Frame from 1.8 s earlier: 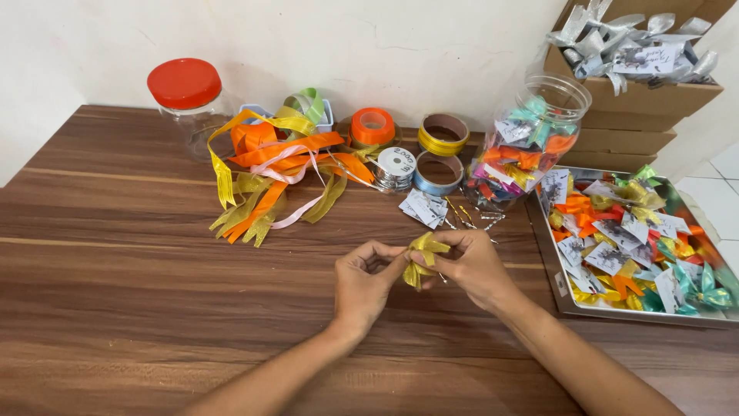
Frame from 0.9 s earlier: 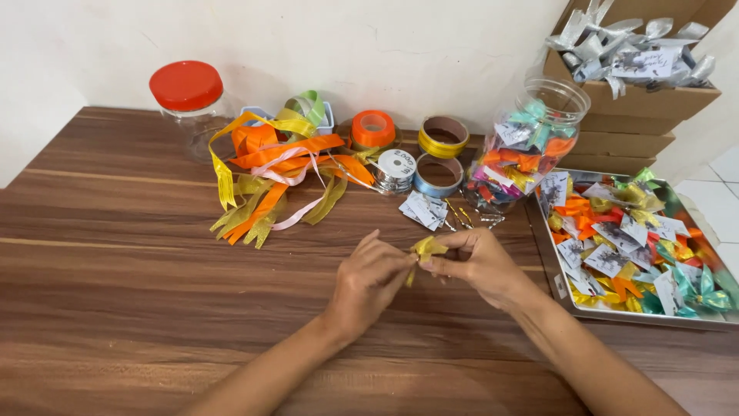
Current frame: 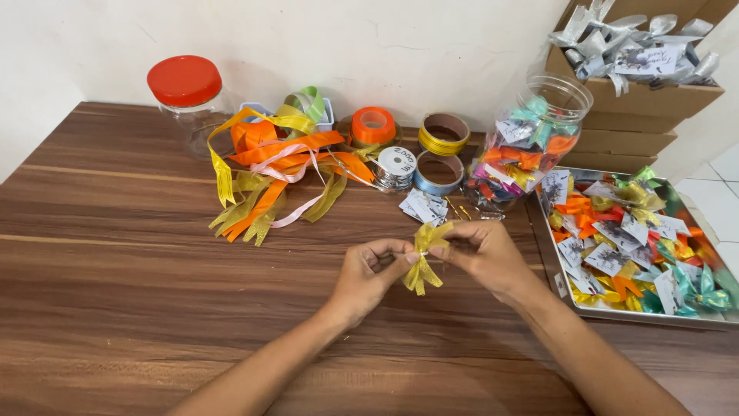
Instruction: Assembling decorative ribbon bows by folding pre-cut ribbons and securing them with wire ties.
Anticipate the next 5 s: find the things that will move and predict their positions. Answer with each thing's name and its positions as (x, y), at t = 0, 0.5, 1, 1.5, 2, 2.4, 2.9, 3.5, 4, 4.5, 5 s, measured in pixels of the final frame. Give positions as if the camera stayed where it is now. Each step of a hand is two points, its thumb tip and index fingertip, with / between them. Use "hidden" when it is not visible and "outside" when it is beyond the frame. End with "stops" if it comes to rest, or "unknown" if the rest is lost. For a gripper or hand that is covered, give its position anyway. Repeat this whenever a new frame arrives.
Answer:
gold ribbon bow with wire tie: (423, 255) (414, 248) (414, 249) (416, 247) (411, 245) (420, 256) (424, 275) (423, 272) (417, 259) (420, 264) (419, 255)
left hand: (419, 257)/(418, 253) (412, 250)/(411, 246) (408, 247)/(407, 245) (412, 246)/(408, 243) (409, 247)/(407, 243) (414, 251)/(414, 250) (427, 271)/(426, 263) (425, 276)/(425, 268) (416, 258)/(415, 249) (422, 260)/(421, 255) (416, 253)/(416, 250)
right hand: (426, 250)/(420, 239) (410, 250)/(417, 246) (415, 247)/(419, 244) (408, 250)/(416, 245) (414, 248)/(412, 240) (433, 236)/(425, 232) (430, 262)/(435, 266) (427, 267)/(428, 262) (437, 247)/(428, 222) (430, 249)/(426, 243) (448, 236)/(437, 239)

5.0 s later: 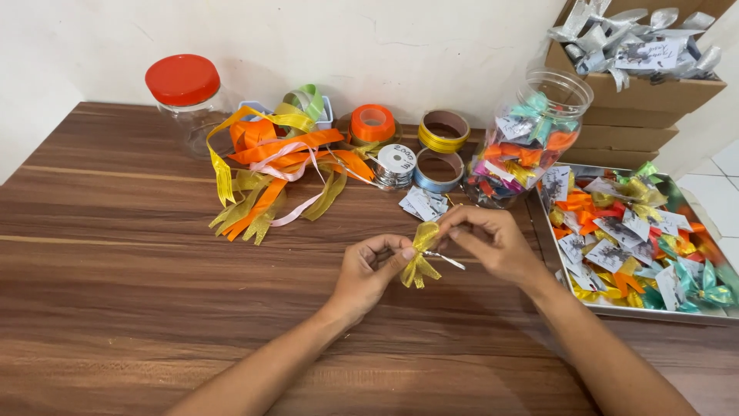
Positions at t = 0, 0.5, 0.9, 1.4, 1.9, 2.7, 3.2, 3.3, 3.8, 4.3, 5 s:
right hand: (446, 234)/(436, 236) (443, 242)/(441, 212) (431, 247)/(433, 223) (425, 248)/(427, 242) (420, 256)/(418, 246) (416, 247)/(418, 250) (417, 247)/(414, 245) (417, 247)/(416, 242) (413, 250)/(410, 242) (427, 239)/(423, 232) (426, 248)/(413, 234)

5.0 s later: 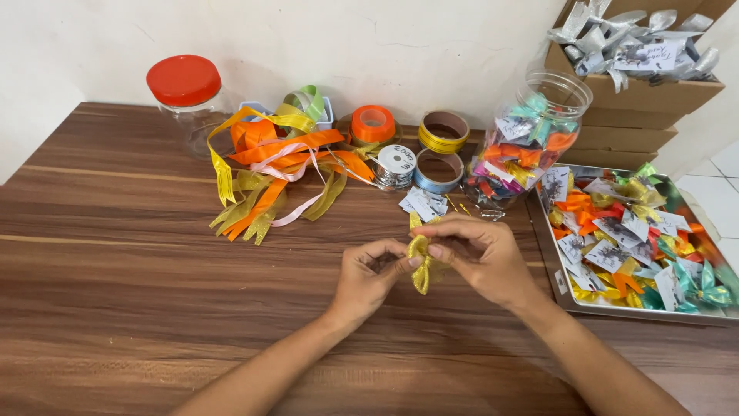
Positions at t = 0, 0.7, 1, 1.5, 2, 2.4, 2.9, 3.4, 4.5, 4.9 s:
gold ribbon bow with wire tie: (421, 260) (426, 271) (421, 260) (412, 252) (415, 253) (413, 254) (414, 251) (414, 257) (430, 281) (439, 294)
left hand: (425, 256)/(420, 255) (429, 272)/(425, 269) (427, 261)/(422, 253) (417, 247)/(413, 243) (419, 254)/(413, 247) (422, 252)/(415, 242) (418, 253)/(410, 240) (418, 252)/(408, 242) (433, 272)/(426, 262) (443, 287)/(437, 276)
right hand: (427, 248)/(414, 233) (426, 259)/(415, 247) (426, 246)/(421, 221) (417, 244)/(418, 242) (418, 245)/(418, 248) (420, 248)/(419, 245) (418, 247)/(419, 249) (422, 251)/(421, 251) (438, 273)/(435, 261) (446, 277)/(442, 269)

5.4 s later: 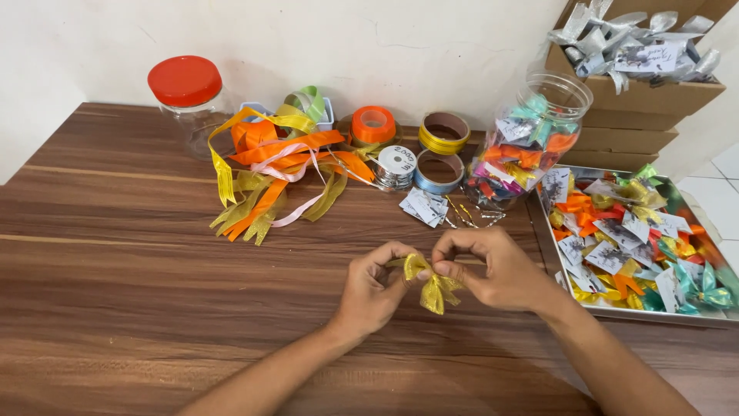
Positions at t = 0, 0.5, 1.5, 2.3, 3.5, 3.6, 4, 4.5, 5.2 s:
gold ribbon bow with wire tie: (430, 280) (427, 280) (413, 258) (419, 253) (418, 252) (418, 252) (412, 247) (410, 242) (414, 250)
left hand: (431, 272)/(426, 265) (412, 267)/(419, 265) (418, 257)/(411, 252) (418, 246)/(413, 238) (421, 258)/(417, 245) (423, 255)/(417, 244) (415, 245)/(410, 241) (406, 238)/(403, 238) (411, 249)/(408, 254)
right hand: (433, 271)/(435, 275) (425, 268)/(427, 270) (425, 265)/(417, 261) (432, 262)/(422, 255) (423, 250)/(422, 235) (421, 254)/(423, 239) (423, 243)/(428, 233) (424, 245)/(426, 241) (418, 258)/(421, 265)

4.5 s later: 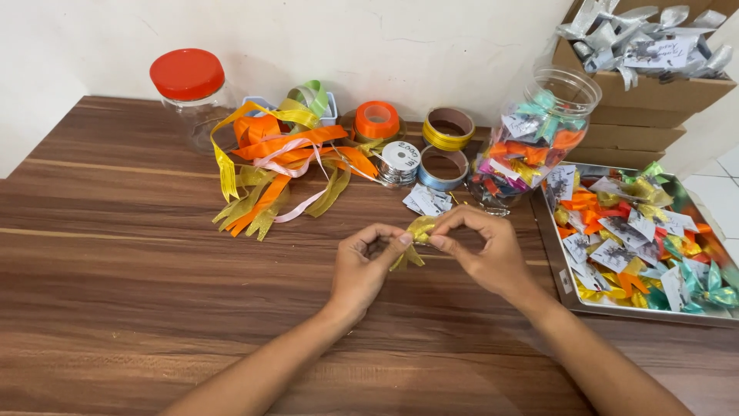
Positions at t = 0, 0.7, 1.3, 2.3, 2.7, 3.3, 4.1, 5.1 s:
gold ribbon bow with wire tie: (415, 239) (418, 247) (419, 246) (416, 246) (419, 248) stops
left hand: (410, 235)/(407, 235) (415, 246)/(412, 251) (416, 247)/(413, 250) (411, 246)/(410, 251) (417, 250)/(412, 254) (422, 251)/(420, 256) stops
right hand: (429, 242)/(431, 238) (423, 255)/(425, 262) (422, 257)/(427, 250) (420, 260)/(414, 257) (425, 257)/(419, 256) (423, 251)/(422, 246) (426, 250)/(422, 242) (429, 251)/(426, 236)

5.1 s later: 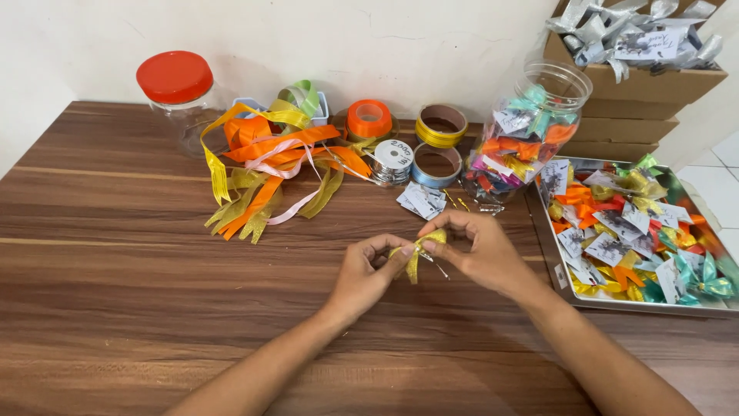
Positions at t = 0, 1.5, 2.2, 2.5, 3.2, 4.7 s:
gold ribbon bow with wire tie: (417, 248) (408, 249) (428, 278) (432, 280) (423, 252) (420, 258)
left hand: (412, 250)/(416, 249) (412, 251)/(413, 246) (424, 277)/(429, 276) (427, 286)/(428, 283) (427, 260)/(427, 251) (420, 261)/(421, 261)
right hand: (421, 249)/(418, 234) (422, 254)/(423, 258) (429, 260)/(436, 258) (432, 265)/(439, 261) (427, 250)/(427, 236) (429, 261)/(425, 262)

